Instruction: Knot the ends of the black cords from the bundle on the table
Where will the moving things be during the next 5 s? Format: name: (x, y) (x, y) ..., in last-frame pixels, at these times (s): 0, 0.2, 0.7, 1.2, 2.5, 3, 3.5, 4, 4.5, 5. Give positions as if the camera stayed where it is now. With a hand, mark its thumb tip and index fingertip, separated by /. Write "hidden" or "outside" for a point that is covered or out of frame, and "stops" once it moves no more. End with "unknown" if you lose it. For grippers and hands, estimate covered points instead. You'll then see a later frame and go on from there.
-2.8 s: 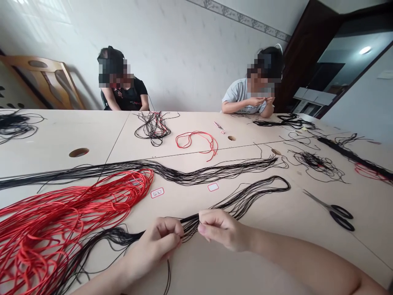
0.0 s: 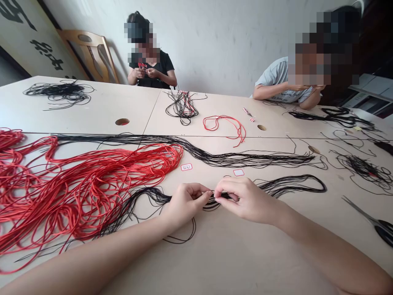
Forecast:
right hand: (221, 199)/(220, 203) (220, 201)/(218, 203) (271, 268)/(242, 264) (226, 204)/(224, 199) (295, 189)/(311, 187) (307, 193)/(301, 178) unknown

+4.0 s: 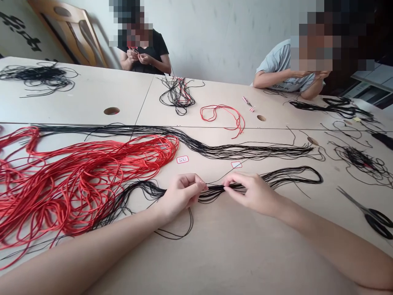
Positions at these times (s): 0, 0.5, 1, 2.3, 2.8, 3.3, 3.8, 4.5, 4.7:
thin black cord: (212, 184) (211, 186) (211, 183) (210, 187) (216, 201) (215, 202) (214, 197) (211, 194) (210, 194)
left hand: (206, 184)/(205, 191) (212, 188)/(211, 194) (211, 186)/(211, 193) (213, 192)/(214, 196) (218, 206)/(217, 211) (216, 203)/(215, 209) (215, 197)/(212, 204) (214, 192)/(209, 199) (214, 192)/(208, 198)
right hand: (228, 188)/(226, 191) (220, 191)/(217, 195) (220, 189)/(217, 191) (215, 188)/(211, 189) (216, 203)/(220, 202) (225, 202)/(223, 196) (244, 192)/(249, 198) (313, 179)/(312, 188) (321, 179)/(319, 187)

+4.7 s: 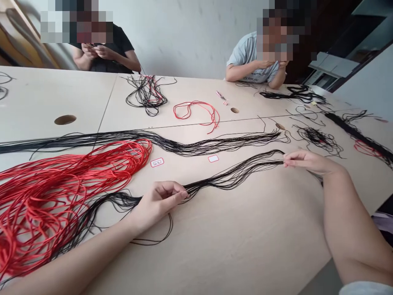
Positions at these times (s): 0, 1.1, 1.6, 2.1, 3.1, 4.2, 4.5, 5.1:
left hand: (189, 193)/(185, 200) (191, 191)/(187, 199) (191, 191)/(187, 199) (192, 191)/(188, 199) (192, 193)/(189, 200) (191, 196)/(190, 202) (194, 199)/(193, 204) (191, 191)/(188, 197)
right hand: (286, 162)/(286, 169) (278, 176)/(276, 176) (275, 137)/(271, 137) (259, 152)/(259, 152) (244, 211)/(244, 218) (201, 207)/(206, 204) (196, 215)/(199, 203) (264, 294)/outside

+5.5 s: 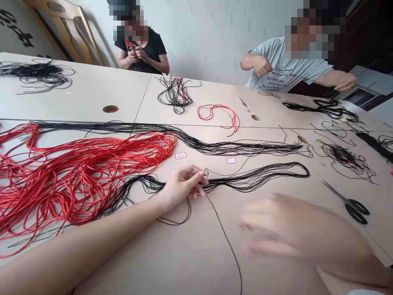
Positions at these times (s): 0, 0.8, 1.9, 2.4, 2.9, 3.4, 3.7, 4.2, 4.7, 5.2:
left hand: (207, 173)/(204, 178) (203, 169)/(200, 174) (208, 180)/(203, 188) (208, 182)/(207, 190) (213, 184)/(209, 189) (212, 192)/(208, 197) (211, 184)/(208, 191) (208, 176)/(203, 183) (201, 169)/(198, 176) (206, 176)/(203, 181)
right hand: (249, 250)/(253, 240) (204, 195)/(218, 203) (209, 182)/(208, 186) (212, 183)/(211, 187) (213, 186)/(212, 189) (214, 183)/(212, 187) (214, 178)/(218, 177) (207, 193)/(209, 199) (209, 194)/(207, 187) (233, 187)/(213, 178)

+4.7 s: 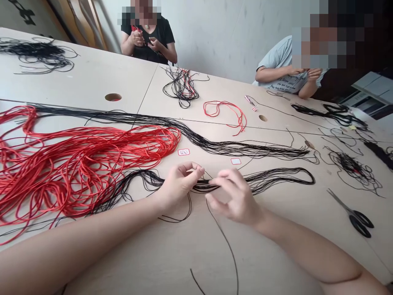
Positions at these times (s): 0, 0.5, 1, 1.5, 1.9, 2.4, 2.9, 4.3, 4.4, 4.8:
thin black cord: (204, 175) (209, 178) (214, 182) (214, 183) (214, 186) stops
left hand: (206, 168)/(201, 175) (211, 176)/(207, 181) (215, 182)/(211, 185) (214, 184)/(211, 187) (214, 188)/(213, 192) (217, 189)/(214, 190) (218, 189)/(213, 192) (214, 181)/(210, 189) stops
right hand: (213, 195)/(211, 187) (238, 190)/(218, 179) (218, 187)/(215, 182) (223, 185)/(220, 185) (221, 187)/(217, 189) (221, 187)/(215, 188) (221, 186)/(218, 190) (219, 193)/(225, 201) (220, 192)/(225, 200) (224, 193)/(228, 198)

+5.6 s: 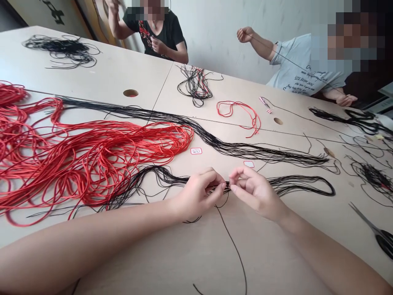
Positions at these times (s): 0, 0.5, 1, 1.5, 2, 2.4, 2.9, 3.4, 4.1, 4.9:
right hand: (232, 188)/(231, 181) (234, 191)/(234, 193) (235, 189)/(230, 188) (230, 194)/(232, 195) (228, 189)/(228, 195) (231, 193)/(237, 202) (239, 192)/(237, 188) (234, 191)/(235, 193) (234, 190)/(237, 193) (229, 179)/(245, 190)

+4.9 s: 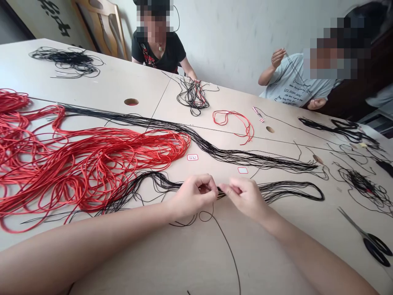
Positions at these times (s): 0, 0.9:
thin black cord: (218, 189) (219, 181)
left hand: (219, 193)/(215, 196) (221, 181)/(218, 190)
right hand: (224, 185)/(239, 195) (224, 184)/(222, 187)

